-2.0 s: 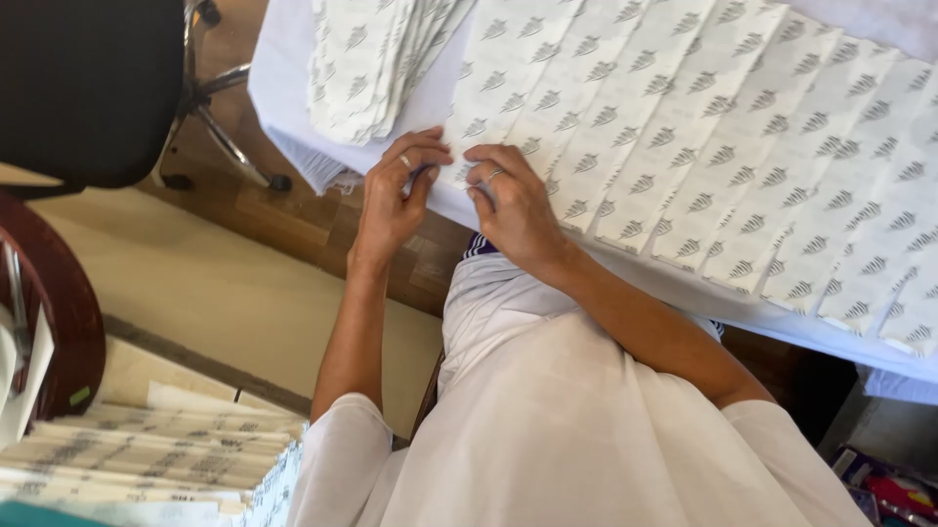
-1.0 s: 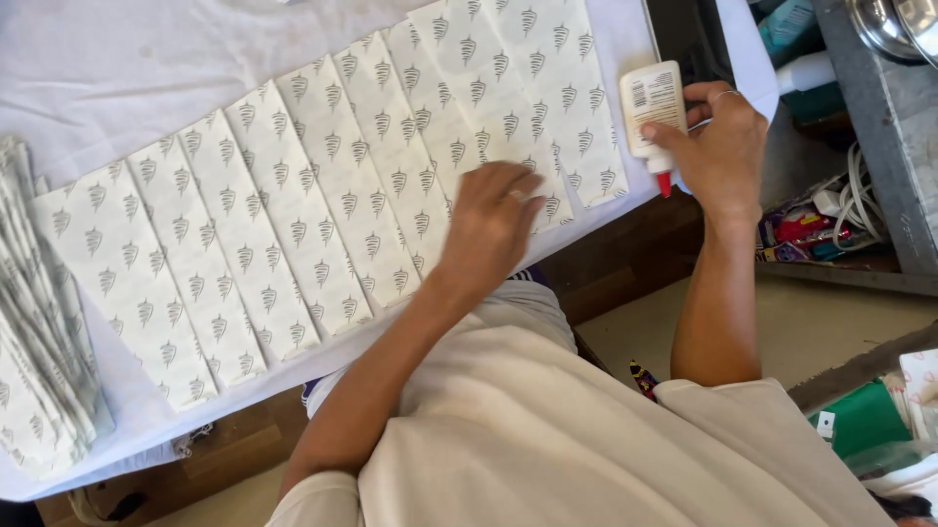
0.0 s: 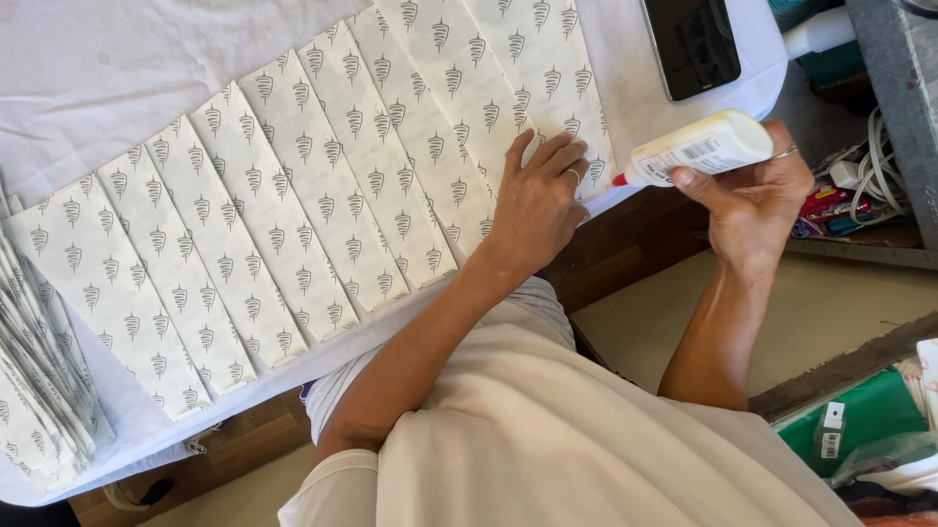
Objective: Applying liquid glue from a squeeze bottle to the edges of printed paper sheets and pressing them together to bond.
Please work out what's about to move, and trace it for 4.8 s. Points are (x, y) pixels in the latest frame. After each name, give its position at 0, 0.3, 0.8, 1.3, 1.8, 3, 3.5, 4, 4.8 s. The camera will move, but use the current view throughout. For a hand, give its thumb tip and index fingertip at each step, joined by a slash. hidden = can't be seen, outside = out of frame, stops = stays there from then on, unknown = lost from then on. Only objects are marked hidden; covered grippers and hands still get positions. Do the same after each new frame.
white glue bottle with red nozzle: (699, 149) (657, 165) (663, 165) (682, 159) (671, 162) (572, 204) (625, 191) (612, 191) (609, 192)
left hand: (577, 212)/(580, 168) (575, 211)/(580, 167) (581, 214)/(581, 167) (574, 182)/(583, 167) (550, 183)/(579, 166) (525, 244)/(523, 206) (528, 222)/(523, 206) (492, 217)/(521, 204) (464, 232)/(469, 229)
right hand: (674, 172)/(724, 146) (634, 187)/(675, 158) (642, 185)/(682, 158) (660, 180)/(706, 157) (653, 181)/(694, 156) (565, 225)/(590, 193) (615, 211)/(657, 180) (602, 207)/(637, 178) (605, 210)/(641, 175)

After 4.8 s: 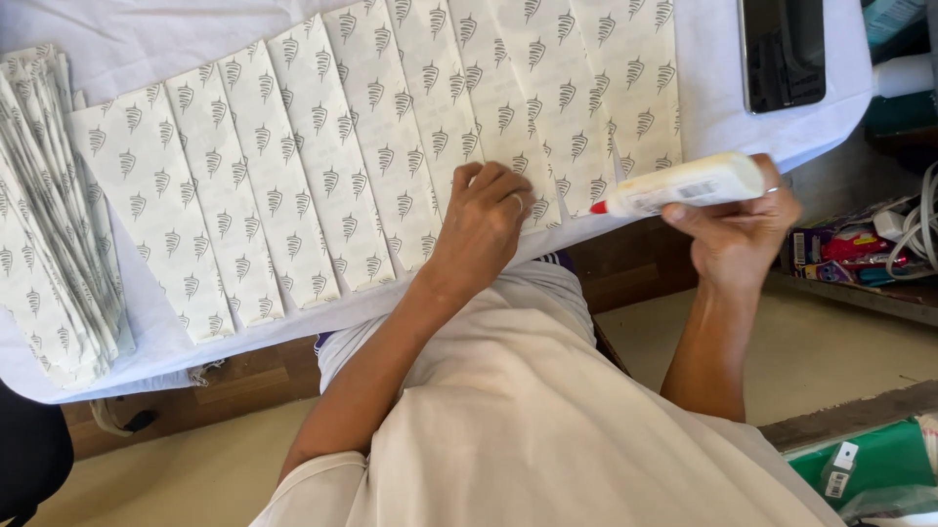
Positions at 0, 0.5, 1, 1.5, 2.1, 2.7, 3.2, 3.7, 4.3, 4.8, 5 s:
white glue bottle with red nozzle: (684, 186) (591, 207) (639, 202) (624, 202) (560, 216) (562, 216) (523, 228) (552, 213) (442, 246) (484, 233) (455, 242)
left hand: (522, 205)/(528, 202) (528, 246)/(526, 214) (529, 229)/(524, 215) (510, 218)/(526, 215) (468, 263)/(463, 243) (471, 261)/(461, 243) (447, 245)/(460, 243) (404, 254)/(412, 253) (412, 292)/(401, 260) (406, 269)/(403, 260) (391, 264)/(404, 261)
right hand: (669, 207)/(714, 177) (580, 230)/(608, 199) (627, 221)/(661, 190) (616, 224)/(645, 190) (556, 240)/(576, 207) (557, 238)/(576, 203) (523, 250)/(540, 216) (546, 232)/(570, 197) (440, 269)/(453, 233) (487, 253)/(502, 219) (456, 265)/(469, 230)

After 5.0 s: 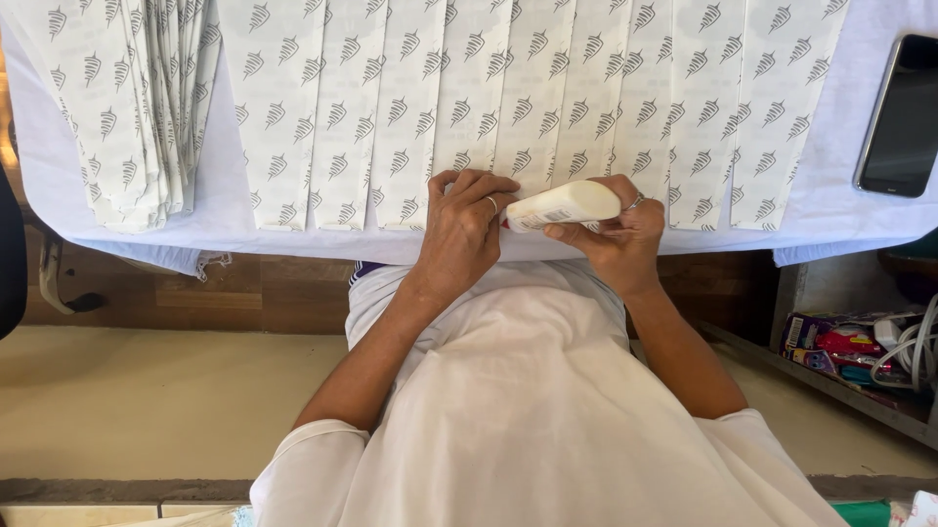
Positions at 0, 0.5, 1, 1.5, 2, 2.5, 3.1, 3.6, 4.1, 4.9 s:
white glue bottle with red nozzle: (563, 206) (616, 196) (518, 204) (545, 197) (499, 200) (514, 184) (419, 193) (450, 194) (488, 181) (336, 187)
left hand: (500, 206)/(515, 206) (459, 192)/(467, 189) (443, 241)/(444, 203) (448, 224)/(444, 200) (426, 204)/(442, 203) (380, 208)/(379, 206) (381, 241)/(371, 210) (380, 219)/(377, 206) (354, 210)/(371, 209) (312, 247)/(303, 219)
right hand: (555, 229)/(582, 199) (603, 213)/(639, 185) (515, 226)/(537, 198) (542, 220)/(564, 188) (499, 222)/(522, 191) (514, 209)/(539, 176) (419, 216)/(435, 182) (452, 216)/(470, 183) (488, 206)/(508, 172) (339, 211)/(348, 174)

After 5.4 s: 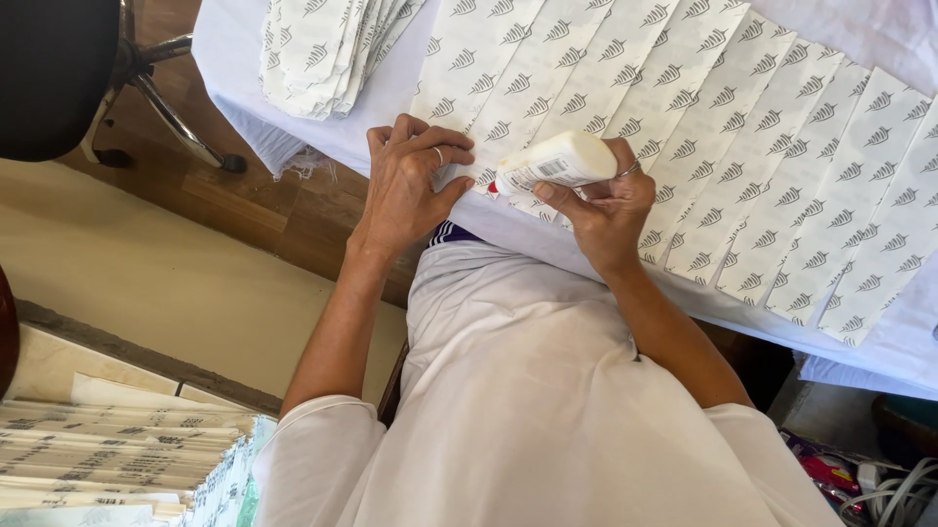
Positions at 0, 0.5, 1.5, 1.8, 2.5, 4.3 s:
white glue bottle with red nozzle: (555, 165) (546, 167) (438, 120) (472, 131) (441, 122) outside
left hand: (469, 182)/(471, 164) (453, 164)/(469, 166) (402, 176)/(405, 132) (399, 177)/(403, 132) (392, 161)/(400, 133) (755, 203)/(721, 204)
right hand: (546, 189)/(575, 163) (536, 193)/(565, 163) (426, 141)/(450, 109) (457, 157)/(481, 122) (428, 146)/(452, 114) unknown

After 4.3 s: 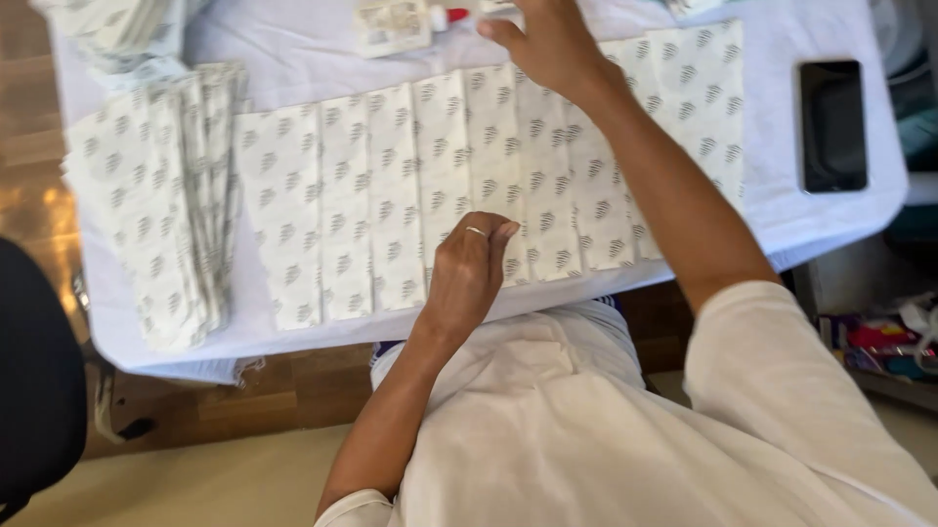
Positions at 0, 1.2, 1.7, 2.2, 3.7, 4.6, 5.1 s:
left hand: (507, 229)/(488, 243) (715, 246)/(719, 241) (713, 237)/(709, 239) (699, 237)/(709, 234) (656, 256)/(664, 240) (660, 251)/(651, 254) (653, 249)/(653, 246)

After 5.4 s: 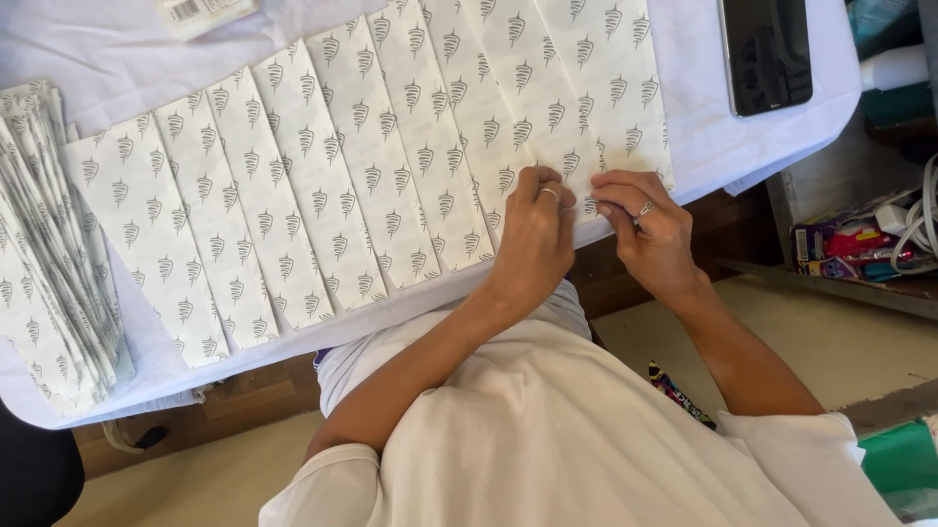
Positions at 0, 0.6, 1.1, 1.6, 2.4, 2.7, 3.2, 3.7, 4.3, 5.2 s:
left hand: (572, 212)/(568, 205) (567, 217)/(567, 210) (506, 254)/(504, 244) (512, 252)/(506, 250) (505, 247)/(503, 250) (516, 238)/(509, 236) (499, 275)/(495, 262) (448, 281)/(446, 273) (449, 271)/(444, 276) (446, 262)/(448, 260)
right hand: (600, 197)/(595, 196) (591, 204)/(596, 193) (541, 246)/(532, 231) (548, 241)/(542, 238) (522, 232)/(537, 223) (534, 228)/(536, 225) (526, 233)/(518, 229) (479, 271)/(475, 261) (467, 259)/(478, 256) (471, 252)/(468, 249)

